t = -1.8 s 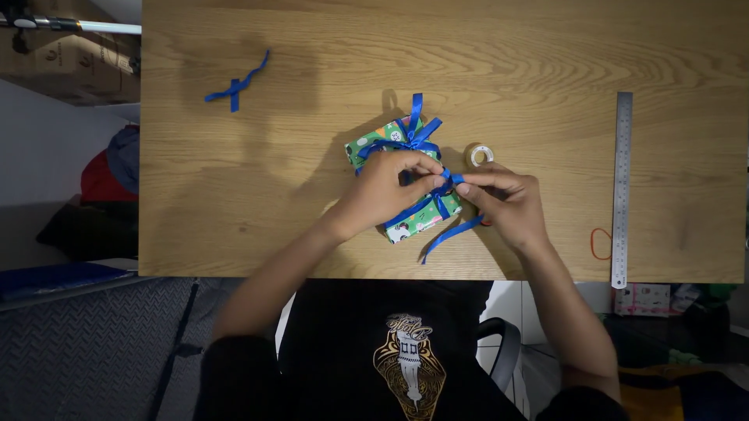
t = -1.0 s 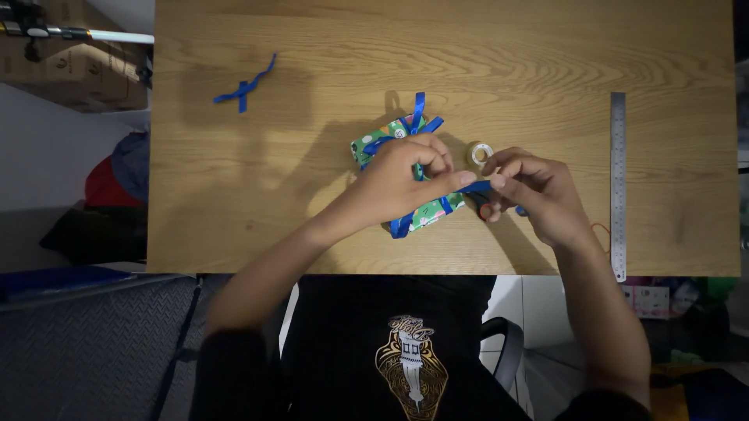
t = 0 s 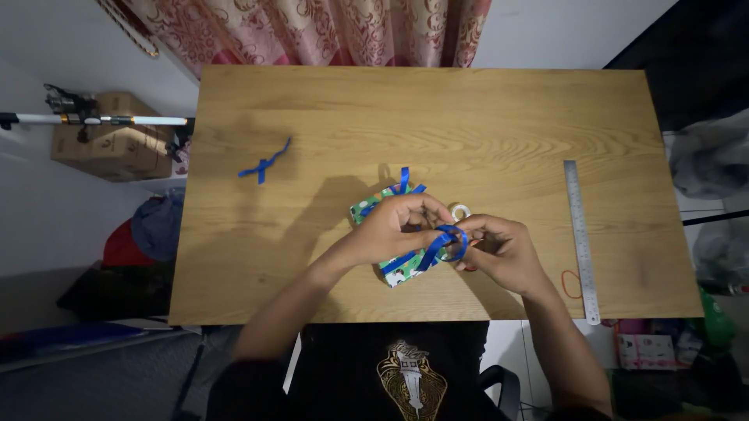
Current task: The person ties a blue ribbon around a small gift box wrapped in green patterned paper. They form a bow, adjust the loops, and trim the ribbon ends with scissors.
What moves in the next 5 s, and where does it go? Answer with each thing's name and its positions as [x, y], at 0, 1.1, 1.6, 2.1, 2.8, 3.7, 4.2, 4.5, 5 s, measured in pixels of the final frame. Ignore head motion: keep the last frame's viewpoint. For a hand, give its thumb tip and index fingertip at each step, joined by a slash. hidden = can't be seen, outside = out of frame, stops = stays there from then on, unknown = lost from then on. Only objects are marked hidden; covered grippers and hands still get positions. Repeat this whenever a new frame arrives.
long blue satin ribbon: [446, 240] [446, 212] [446, 199] [461, 192] [427, 240] [426, 246] [432, 239] [429, 243] [425, 242]
left hand: [442, 239]/[451, 222] [432, 211]/[445, 200] [434, 215]/[442, 192] [449, 202]/[447, 196] [412, 252]/[412, 240] [403, 253]/[408, 235] [424, 244]/[422, 231] [415, 255]/[418, 241] [407, 252]/[389, 253]
right hand: [459, 247]/[453, 235] [455, 231]/[455, 214] [461, 225]/[462, 220] [463, 212]/[464, 207] [452, 247]/[455, 229] [449, 245]/[451, 251] [457, 238]/[449, 243] [446, 245]/[441, 240] [444, 241]/[439, 234]

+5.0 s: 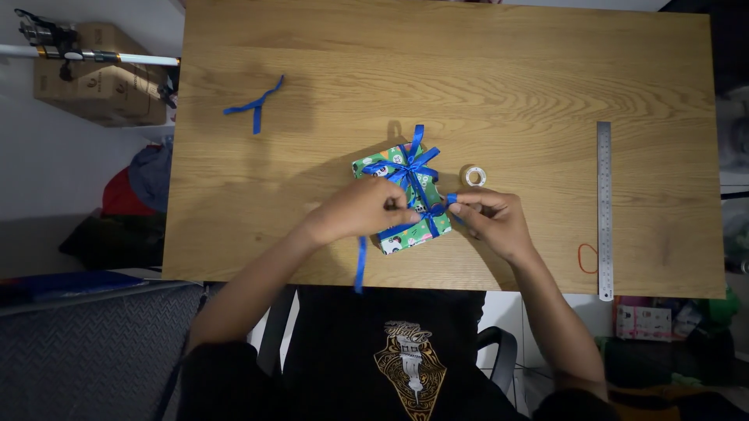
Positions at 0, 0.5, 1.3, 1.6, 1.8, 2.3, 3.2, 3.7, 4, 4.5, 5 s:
green patterned gift box: [401, 198] [401, 198] [401, 198] [401, 198] [401, 198] [399, 192] [398, 193] [380, 181] [374, 185] stops
long blue satin ribbon: [434, 210] [441, 203] [439, 208] [435, 208] [432, 207] [433, 213] [422, 213] [395, 211] [386, 215] stops
left hand: [415, 222]/[395, 221] [435, 209]/[436, 198] [434, 206]/[432, 188] [433, 218]/[436, 181] [428, 216]/[436, 180] [425, 214]/[434, 201] [419, 243]/[407, 212] [380, 237]/[369, 212] [377, 247]/[369, 242] [363, 242]/[359, 235] [382, 233]/[375, 219]
right hand: [455, 210]/[450, 202] [448, 212]/[447, 201] [443, 213]/[443, 205] [439, 199]/[444, 193] [434, 197]/[447, 194] [435, 210]/[434, 216] [437, 185]/[438, 176] [440, 214]/[427, 193] [412, 178]/[401, 168] [415, 173]/[425, 170] [406, 196]/[411, 200]

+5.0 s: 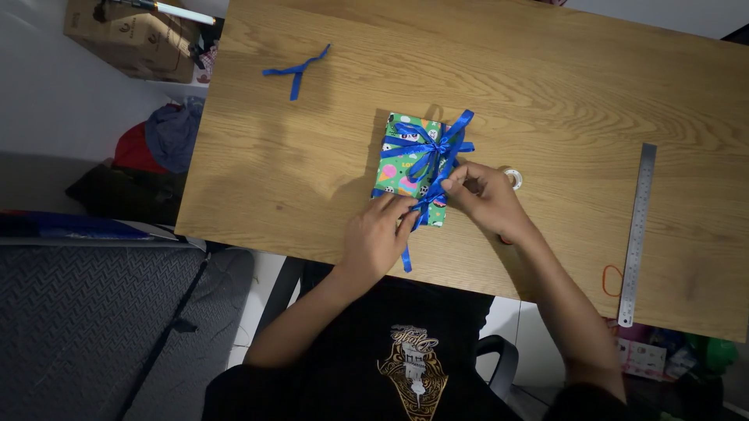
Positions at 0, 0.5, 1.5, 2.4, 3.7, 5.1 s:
green patterned gift box: [412, 168] [412, 168] [396, 161] [399, 160] stops
long blue satin ribbon: [426, 199] [424, 200] [392, 193] [393, 193] [405, 189] [409, 196]
left hand: [417, 216]/[412, 201] [404, 220]/[401, 218] [373, 227]/[359, 214] [380, 195]/[386, 193] [398, 185]/[398, 177] [389, 205]/[399, 187]
right hand: [444, 183]/[448, 189] [452, 172]/[453, 183] [425, 195]/[434, 182] [409, 198]/[404, 193] [417, 190]/[426, 181] [414, 200]/[403, 192]

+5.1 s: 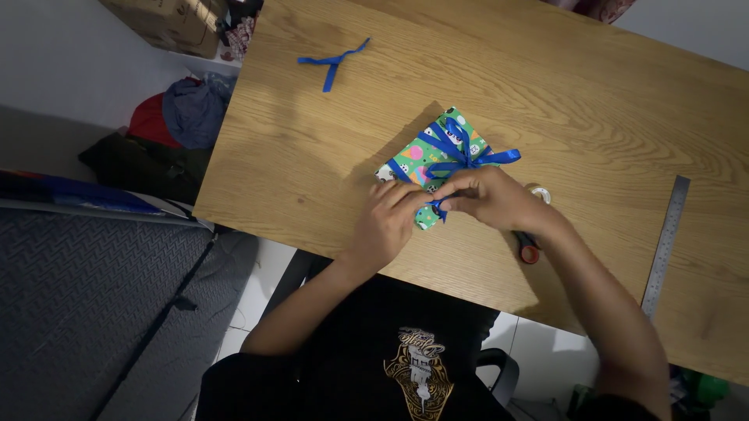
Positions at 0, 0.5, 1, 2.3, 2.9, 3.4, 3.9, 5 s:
green patterned gift box: [434, 167] [431, 167] [429, 171] [432, 171] [441, 170] [459, 183] stops
long blue satin ribbon: [435, 205] [434, 205] [433, 210] [432, 209] [435, 209] [457, 221] stops
left hand: [415, 211]/[428, 194] [419, 212]/[425, 181] [420, 219]/[423, 197] [442, 243]/[427, 211] [430, 227]/[421, 192] [447, 222]/[444, 197] [447, 222]/[451, 206] [460, 210]/[459, 195]
right hand: [440, 209]/[429, 199] [437, 195]/[428, 198] [437, 203]/[430, 203] [426, 188]/[428, 172] [442, 236]/[445, 225] [485, 232]/[489, 226] [471, 239]/[480, 231] [470, 231]/[469, 236]

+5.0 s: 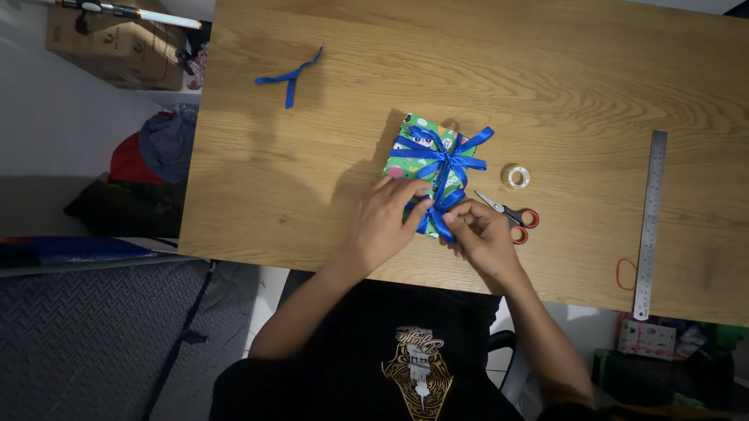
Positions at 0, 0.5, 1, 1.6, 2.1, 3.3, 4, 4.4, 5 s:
green patterned gift box: [424, 175] [424, 174] [423, 174] [425, 173] [429, 175] [434, 181] [437, 176] [440, 177] [448, 164]
long blue satin ribbon: [434, 212] [435, 212] [434, 212] [431, 209] [437, 210] [447, 212] [447, 212] [464, 209] [503, 219]
left hand: [429, 202]/[426, 187] [422, 195]/[416, 188] [420, 193]/[409, 190] [412, 227]/[395, 212] [412, 216]/[407, 208] [441, 132]/[448, 105] [409, 172]/[423, 133] [449, 205]/[446, 194] [417, 184]/[403, 149]
right hand: [447, 218]/[447, 223] [455, 221]/[452, 228] [458, 224]/[456, 232] [474, 203]/[471, 189] [471, 198]/[470, 205] [498, 176]/[504, 156] [521, 187]/[521, 179] [484, 207]/[481, 197] [492, 190]/[476, 190]

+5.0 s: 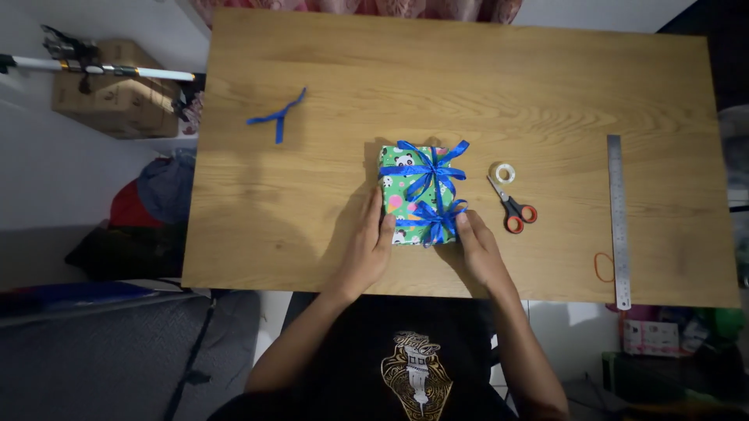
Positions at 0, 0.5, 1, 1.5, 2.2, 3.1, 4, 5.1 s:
green patterned gift box: [419, 195] [441, 202] [430, 194] [420, 210] [411, 221] [421, 196] [387, 197] [396, 204]
left hand: [392, 215]/[377, 186] [410, 203]/[392, 158] [419, 187]/[393, 143] [401, 214]/[391, 176] [392, 226]/[410, 197] [381, 220]/[375, 192] [343, 197]/[380, 187] [378, 252]/[362, 225]
right hand: [462, 215]/[448, 216] [483, 203]/[460, 186] [471, 201]/[447, 181] [471, 223]/[447, 199] [443, 223]/[419, 204] [427, 225]/[457, 185] [456, 211]/[431, 197] [440, 235]/[434, 226]

